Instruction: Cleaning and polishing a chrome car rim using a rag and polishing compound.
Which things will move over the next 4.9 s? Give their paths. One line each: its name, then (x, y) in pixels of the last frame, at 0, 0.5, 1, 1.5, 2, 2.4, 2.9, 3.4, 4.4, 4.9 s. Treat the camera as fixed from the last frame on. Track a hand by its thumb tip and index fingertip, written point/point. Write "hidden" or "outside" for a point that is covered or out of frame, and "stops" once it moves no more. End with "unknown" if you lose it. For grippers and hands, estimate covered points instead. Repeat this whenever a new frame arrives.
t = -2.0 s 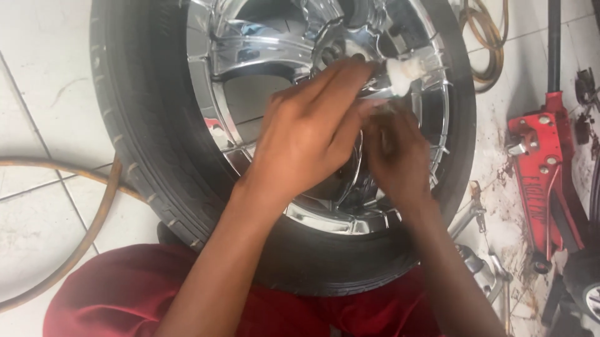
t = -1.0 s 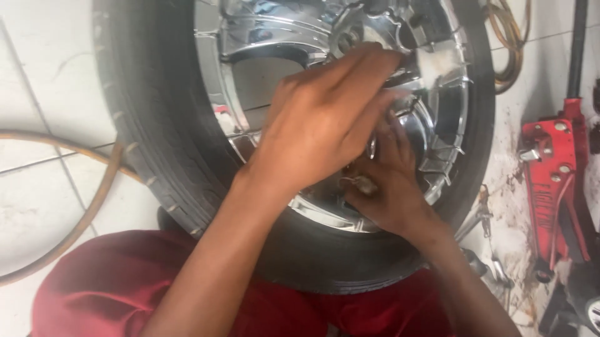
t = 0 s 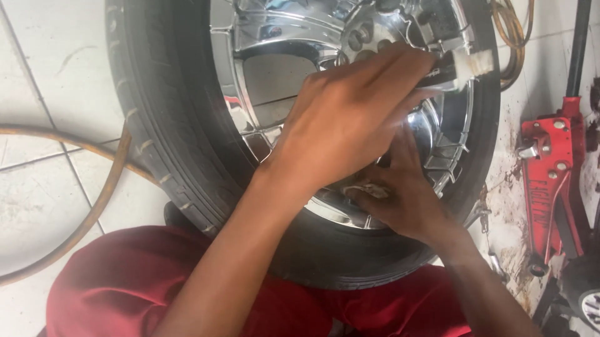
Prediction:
polishing compound tube: (439, 71) (424, 67) (428, 70) (423, 81) (425, 86) (423, 87) (418, 83) (411, 81) (434, 77) (434, 77)
dirty beige rag: (367, 191) (369, 189) (377, 194) (378, 191) (382, 180) (380, 138) (390, 126) (377, 137) (405, 155) (388, 175)
left hand: (422, 94)/(415, 69) (415, 90)/(415, 54) (416, 92)/(416, 64) (407, 98)/(411, 74) (407, 101)/(416, 77) (404, 104)/(414, 80) (407, 100)/(412, 71) (404, 99)/(408, 69) (433, 94)/(426, 71) (430, 93)/(427, 69)
right hand: (353, 197)/(355, 182) (354, 200)/(354, 190) (375, 199)/(365, 193) (371, 197)/(378, 180) (384, 187)/(370, 132) (375, 150)/(381, 102) (368, 175)/(382, 100) (366, 149)/(371, 109) (403, 165)/(422, 144) (398, 179)/(403, 172)

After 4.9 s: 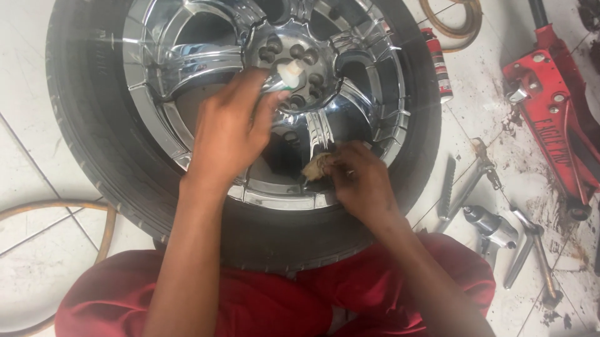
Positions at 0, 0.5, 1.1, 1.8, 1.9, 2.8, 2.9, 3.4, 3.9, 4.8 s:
polishing compound tube: (277, 80) (280, 85) (281, 94) (274, 94) (280, 91) (279, 89) (282, 89) (282, 95) (281, 95) (285, 102)
dirty beige rag: (319, 166) (316, 150) (319, 166) (326, 162) (323, 162) (340, 172) (343, 168) (326, 173) (324, 166) (317, 154)
left hand: (280, 92)/(270, 76) (282, 99)/(269, 83) (284, 102)/(271, 91) (282, 101)/(265, 92) (285, 103)/(267, 95) (287, 101)/(270, 89) (286, 102)/(273, 89) (287, 106)/(275, 91) (285, 107)/(275, 91) (289, 112)/(278, 98)
right hand: (329, 167)/(330, 159) (325, 153)/(328, 152) (329, 164)/(329, 164) (319, 188)/(333, 127) (321, 189)/(324, 135) (316, 198)/(333, 187) (312, 197)/(327, 190) (298, 200)/(299, 198) (323, 176)/(329, 166) (325, 146)/(327, 140)

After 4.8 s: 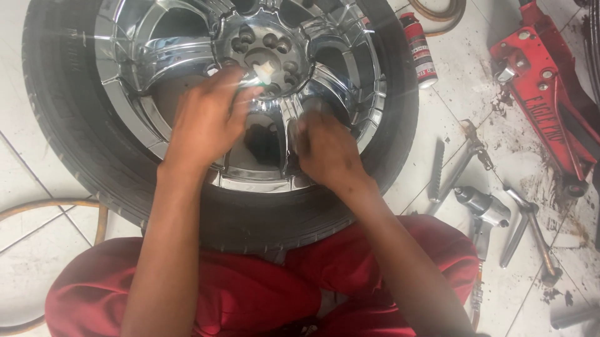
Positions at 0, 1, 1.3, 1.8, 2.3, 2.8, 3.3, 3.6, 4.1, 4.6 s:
polishing compound tube: (253, 79) (207, 50) (170, 40) (150, 32) (141, 34) (157, 39) (164, 39) (167, 40) (166, 40) (153, 37)
dirty beige rag: (297, 133) (281, 119) (268, 135) (237, 129) (222, 135) (238, 109) (228, 124) (223, 125) (216, 85) (225, 120)
left hand: (257, 87)/(247, 76) (220, 55)/(211, 50) (186, 37)/(180, 51) (167, 33)/(167, 39) (152, 31)/(150, 27) (169, 37)/(169, 38) (177, 41)/(177, 48) (182, 42)/(177, 44) (183, 42)/(179, 46) (168, 37)/(172, 47)
right hand: (304, 124)/(306, 119) (280, 107)/(293, 96) (254, 153)/(266, 112) (236, 103)/(243, 100) (228, 115)/(240, 97) (239, 111)/(248, 76) (222, 159)/(233, 83) (203, 157)/(214, 77) (189, 146)/(213, 69) (220, 143)/(223, 62)

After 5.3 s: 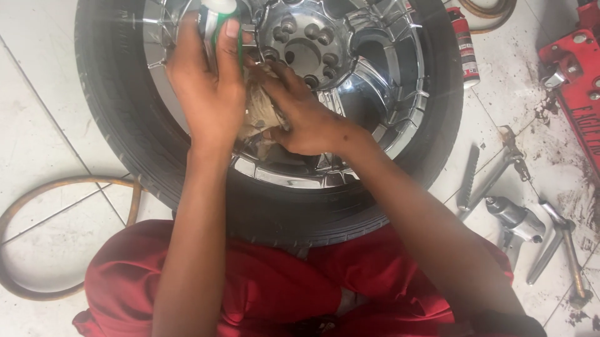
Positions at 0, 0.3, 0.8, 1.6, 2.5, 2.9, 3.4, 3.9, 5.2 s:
polishing compound tube: (215, 23) (215, 25) (215, 27) (218, 28) (221, 28) (221, 26) (218, 26) (215, 23) (232, 29)
dirty beige rag: (262, 110) (260, 110) (258, 109) (260, 108) (259, 103) (254, 111) (255, 104) (254, 108) (324, 78)
left hand: (231, 21)/(231, 33) (232, 21)/(229, 38) (231, 25)/(229, 39) (235, 26)/(232, 21) (239, 28)/(233, 15) (236, 24)/(232, 25) (232, 27)/(229, 23) (231, 23)/(228, 25) (248, 28)/(244, 33)
right hand: (263, 141)/(251, 61) (257, 152)/(252, 71) (253, 139)/(242, 74) (250, 143)/(240, 73) (254, 118)/(258, 58) (235, 139)/(255, 62) (240, 116)/(256, 61) (236, 140)/(250, 57) (311, 125)/(323, 87)

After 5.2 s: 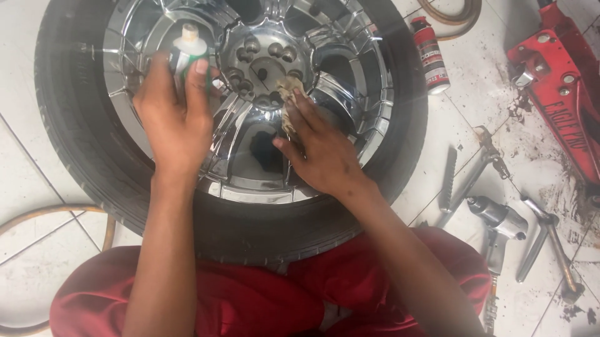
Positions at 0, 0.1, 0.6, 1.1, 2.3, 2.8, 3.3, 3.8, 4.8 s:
polishing compound tube: (186, 62) (184, 63) (193, 66) (199, 68) (217, 75) (220, 72) (221, 71) (224, 71) (290, 134)
dirty beige rag: (290, 97) (293, 98) (291, 114) (301, 138) (283, 130) (286, 139) (289, 145) (288, 156) (321, 168)
left hand: (201, 60)/(199, 64) (200, 62)/(199, 66) (207, 65)/(205, 70) (210, 69)/(206, 65) (227, 81)/(209, 64) (228, 82)/(210, 66) (225, 83)/(208, 65) (229, 87)/(213, 72) (283, 141)/(287, 121)
right hand: (280, 144)/(291, 106) (281, 151)/(296, 112) (284, 166)/(296, 139) (297, 191)/(302, 164) (299, 167)/(291, 144) (285, 170)/(284, 152) (287, 173)/(290, 182) (278, 175)/(288, 174) (325, 162)/(344, 117)

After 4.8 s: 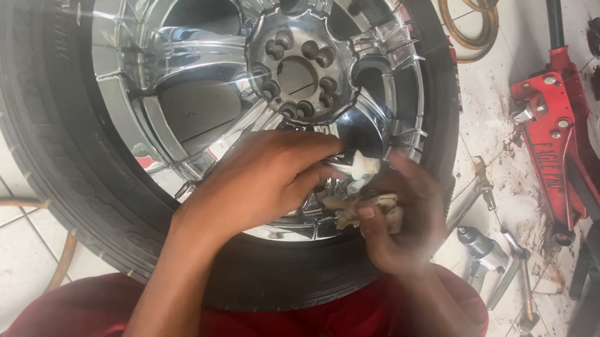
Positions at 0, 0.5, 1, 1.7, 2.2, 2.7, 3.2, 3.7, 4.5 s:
polishing compound tube: (341, 167) (339, 168) (338, 169) (335, 150) (332, 131) (339, 130) (338, 131) (345, 132) (345, 131)
dirty beige rag: (367, 212) (368, 219) (365, 221) (368, 225) hidden hidden hidden hidden hidden
left hand: (330, 174)/(338, 148) (329, 176)/(336, 155) (328, 179)/(336, 158) (327, 162)/(328, 139) (312, 142)/(315, 116) (301, 141)/(316, 118) (310, 142)/(318, 119) (320, 149)/(321, 124) (315, 147)/(325, 118)
right hand: (372, 204)/(410, 156) (357, 208)/(386, 164) (357, 208)/(382, 165) (393, 238)/(394, 185) (321, 279)/(313, 211) (334, 268)/(331, 223) (315, 259)/(315, 241) (342, 232)/(369, 228) (321, 250)/(330, 239)

